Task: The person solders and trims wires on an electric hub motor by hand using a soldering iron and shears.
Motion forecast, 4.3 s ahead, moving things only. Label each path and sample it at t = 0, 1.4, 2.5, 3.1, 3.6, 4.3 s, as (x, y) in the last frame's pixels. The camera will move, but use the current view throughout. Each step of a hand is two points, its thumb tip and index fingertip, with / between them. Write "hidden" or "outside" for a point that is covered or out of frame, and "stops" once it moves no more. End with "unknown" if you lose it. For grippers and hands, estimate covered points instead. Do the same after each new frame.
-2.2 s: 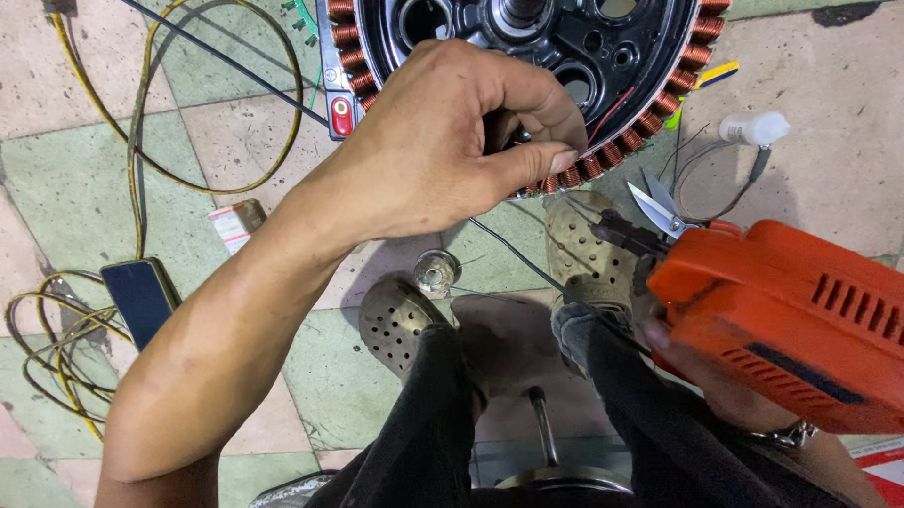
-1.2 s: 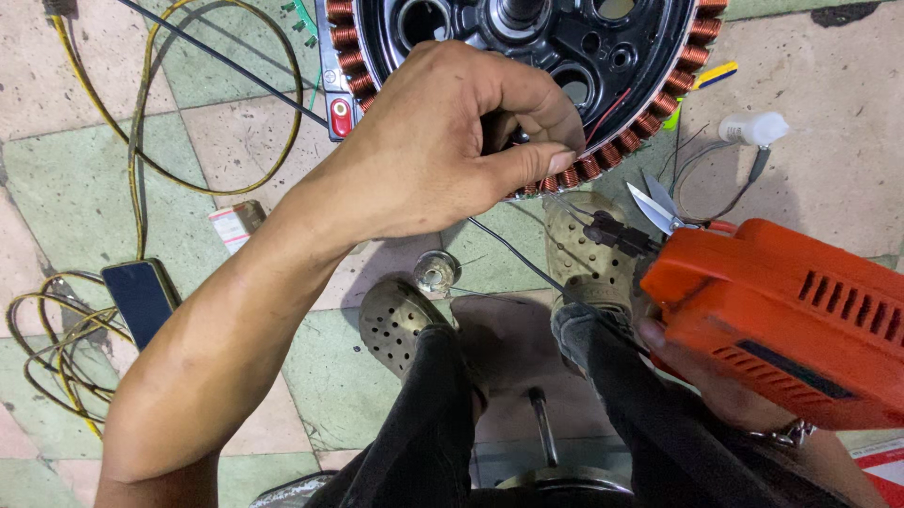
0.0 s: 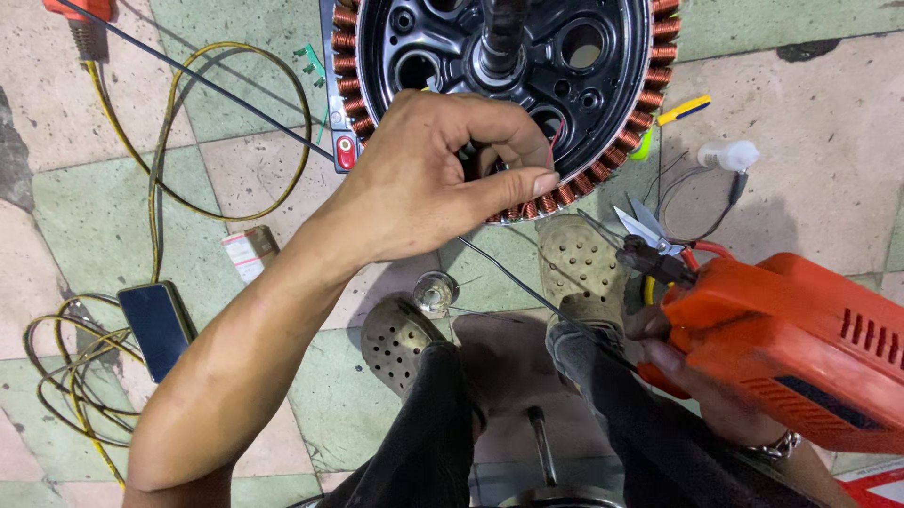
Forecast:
orange soldering gun: (791, 346) (819, 230) (760, 313) (761, 301) (773, 305) (718, 299)
small box of amber rosin: hidden (356, 257) (356, 257) (336, 256) (349, 253) (349, 253)
left hand: (547, 183)/(536, 171) (332, 311)/(316, 287) (324, 279)/(313, 266) (355, 258)/(316, 252) (459, 298)/(418, 274) (459, 290)/(415, 266)
right hand: (666, 352)/(696, 271) (763, 217)/(745, 191) (668, 353)/(677, 325) (672, 331)/(670, 293) (679, 323)/(682, 298) (640, 313)/(633, 307)

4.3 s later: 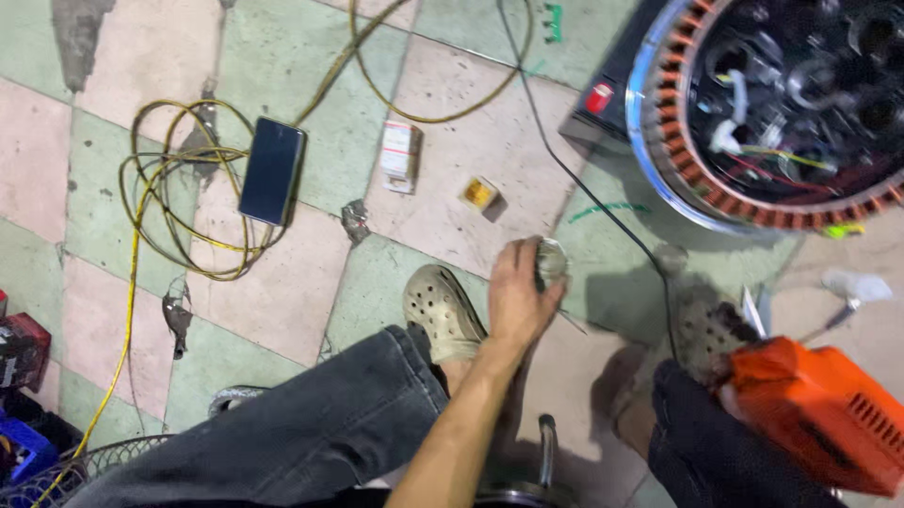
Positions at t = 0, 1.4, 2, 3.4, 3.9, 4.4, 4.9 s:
orange soldering gun: (819, 409) (764, 375) (792, 376) (805, 395) (799, 397) (806, 410) outside
small box of amber rosin: (480, 195) (491, 218) (502, 202) (521, 206) (514, 209) (536, 209) (568, 210)
left hand: (561, 282)/(538, 240) (497, 234)/(473, 203) (502, 220)/(487, 201) (519, 231)/(513, 187) (514, 232)/(506, 190) (546, 214)/(551, 205) (724, 262)/(722, 242)
right hand: (724, 388)/(722, 379) (708, 334)/(713, 329) (732, 352)/(738, 347) (714, 405)/(721, 391) (702, 410)/(708, 384) (740, 389)/(753, 367) (827, 459)/(840, 432)

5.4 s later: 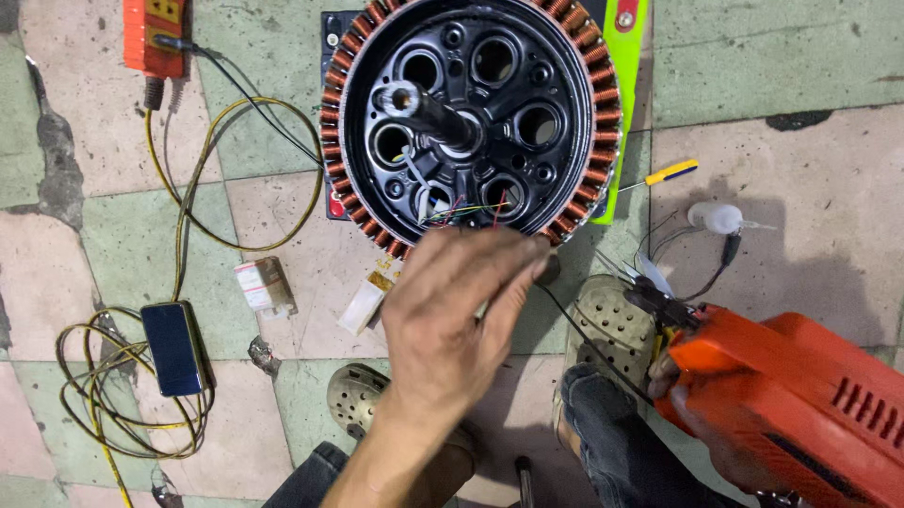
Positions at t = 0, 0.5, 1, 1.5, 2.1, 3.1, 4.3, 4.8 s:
orange soldering gun: (791, 402) (776, 380) (765, 379) (764, 381) (767, 381) (707, 377) (608, 362) (795, 442)
shears with red and yellow handles: (654, 282) (654, 282) (654, 282) (654, 282) (654, 282) (654, 282) (713, 326) (738, 378)
small amber rosin chip: (548, 251) (554, 221) (558, 222) (560, 225) (560, 226) (472, 317) hidden hidden
left hand: (542, 267)/(541, 247) (540, 228)/(551, 204) (544, 229)/(554, 209) (545, 231)/(554, 210) (547, 233)/(557, 213) (466, 328)/(462, 328) (513, 347)/(519, 303) (578, 344)/(590, 308)
right hand: (736, 380)/(708, 348) (708, 375)/(696, 339) (699, 373)/(690, 338) (698, 376)/(690, 342) (696, 381)/(688, 349) (637, 392)/(630, 372) (701, 357)/(741, 320) (716, 427)/(722, 363)

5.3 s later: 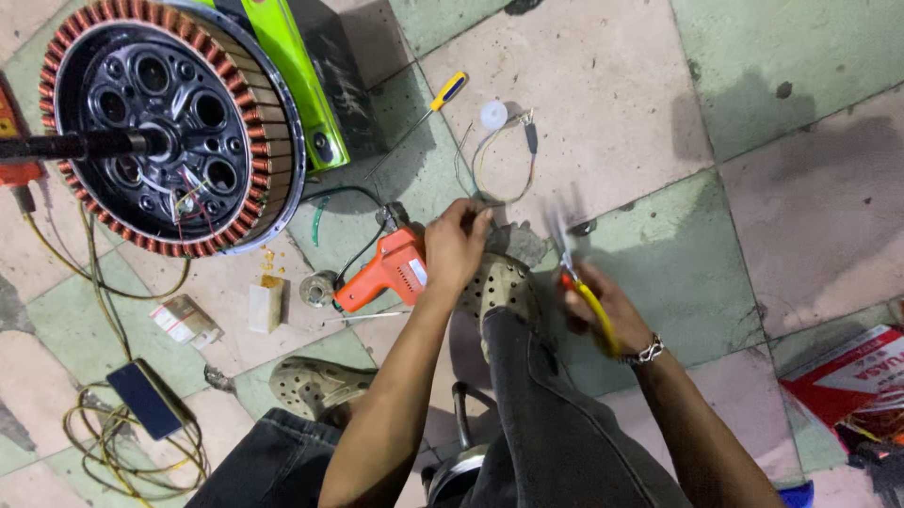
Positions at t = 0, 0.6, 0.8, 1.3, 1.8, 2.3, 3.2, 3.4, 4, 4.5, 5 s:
shears with red and yellow handles: (571, 275) (566, 246) (578, 231) (619, 243) (555, 250) (541, 262) (511, 287) (512, 287) (516, 285) (516, 295) (511, 293)
short thin red wire: hidden (488, 218) (501, 230) (523, 272) (489, 261) (451, 262) (429, 269) (430, 270) (435, 273) (439, 292) (439, 287)
left hand: (488, 213)/(479, 212) (478, 221)/(472, 221) (487, 239)/(482, 246) (499, 286)/(496, 280) (479, 294)/(472, 250) (438, 271)/(437, 255) (433, 282)/(426, 268) (437, 282)/(426, 269) (443, 290)/(429, 298) (429, 303)/(433, 293) (435, 298)/(427, 303)
right hand: (563, 299)/(564, 284) (548, 263)/(560, 265) (540, 264)/(548, 256) (545, 253)/(581, 240) (498, 258)/(525, 238) (502, 272)/(529, 248) (489, 320)/(514, 270) (489, 315)/(514, 272) (497, 307)/(517, 263) (495, 315)/(514, 270) (497, 319)/(513, 274)

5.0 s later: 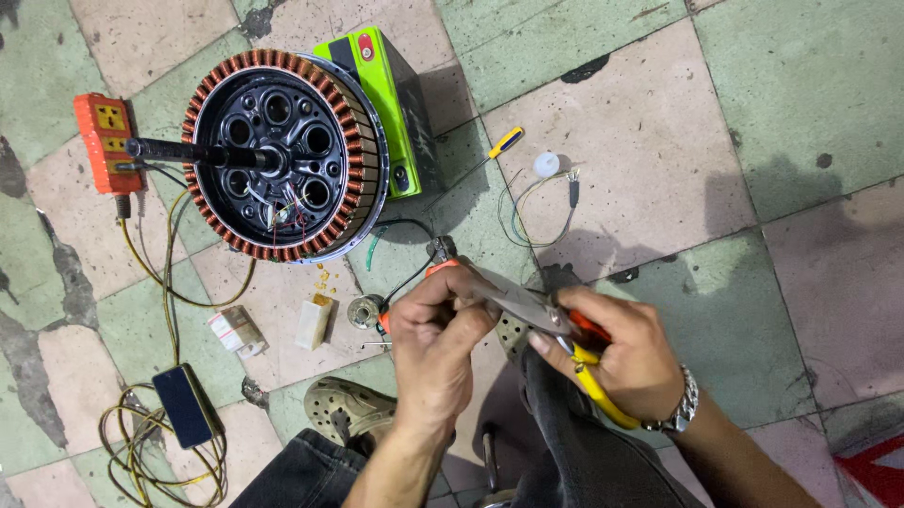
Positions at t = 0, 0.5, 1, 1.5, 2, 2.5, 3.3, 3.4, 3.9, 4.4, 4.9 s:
shears with red and yellow handles: (555, 320) (593, 291) (614, 289) stops
short thin red wire: (494, 299) (490, 282) (508, 303) (495, 322) (489, 334) (485, 334) (445, 300) (438, 298) (395, 327) (441, 369) (422, 358)
left hand: (489, 310)/(482, 312) (471, 297)/(477, 285) (498, 303)/(501, 294) (489, 330)/(481, 316) (488, 335)/(479, 322) (487, 332)/(475, 320) (441, 302)/(440, 296) (428, 310)/(435, 298) (378, 362)/(375, 353) (453, 393)/(455, 390) (421, 372)/(428, 370)
right hand: (541, 342)/(559, 301) (584, 315)/(604, 288) (515, 323)/(495, 303) (502, 334)/(495, 328) (492, 350)/(509, 333) (481, 353)/(506, 335) (473, 341)/(506, 326) (471, 345)/(506, 329) (443, 382)/(470, 363) (447, 366)/(455, 362) (432, 351)/(436, 352)

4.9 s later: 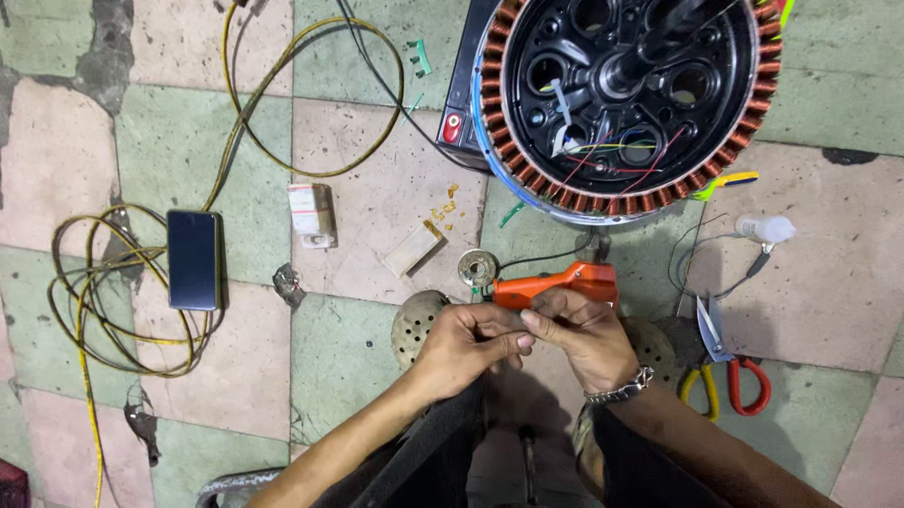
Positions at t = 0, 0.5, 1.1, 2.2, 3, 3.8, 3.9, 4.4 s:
orange soldering gun: (568, 284) (568, 284) (587, 284) (674, 368) (681, 346) (733, 344) stops
spool of solder wire: (477, 267) (477, 267) (484, 244) (492, 279) hidden (491, 227) stops
short thin red wire: (523, 323) (511, 300) hidden hidden (518, 250) (607, 305) stops
left hand: (527, 341)/(527, 340) (486, 303)/(485, 303) (487, 255)/(480, 253) (507, 329)/(496, 325) (505, 223)/(503, 209) (609, 291)/(623, 268) (608, 291)/(621, 271) (608, 293)/(620, 263)
right hand: (531, 319)/(535, 322) (537, 297)/(537, 298) (529, 266)/(515, 276) (607, 347)/(636, 312) (624, 326)/(646, 307) (605, 334)/(624, 314) (605, 338)/(616, 316) (607, 330)/(630, 311)

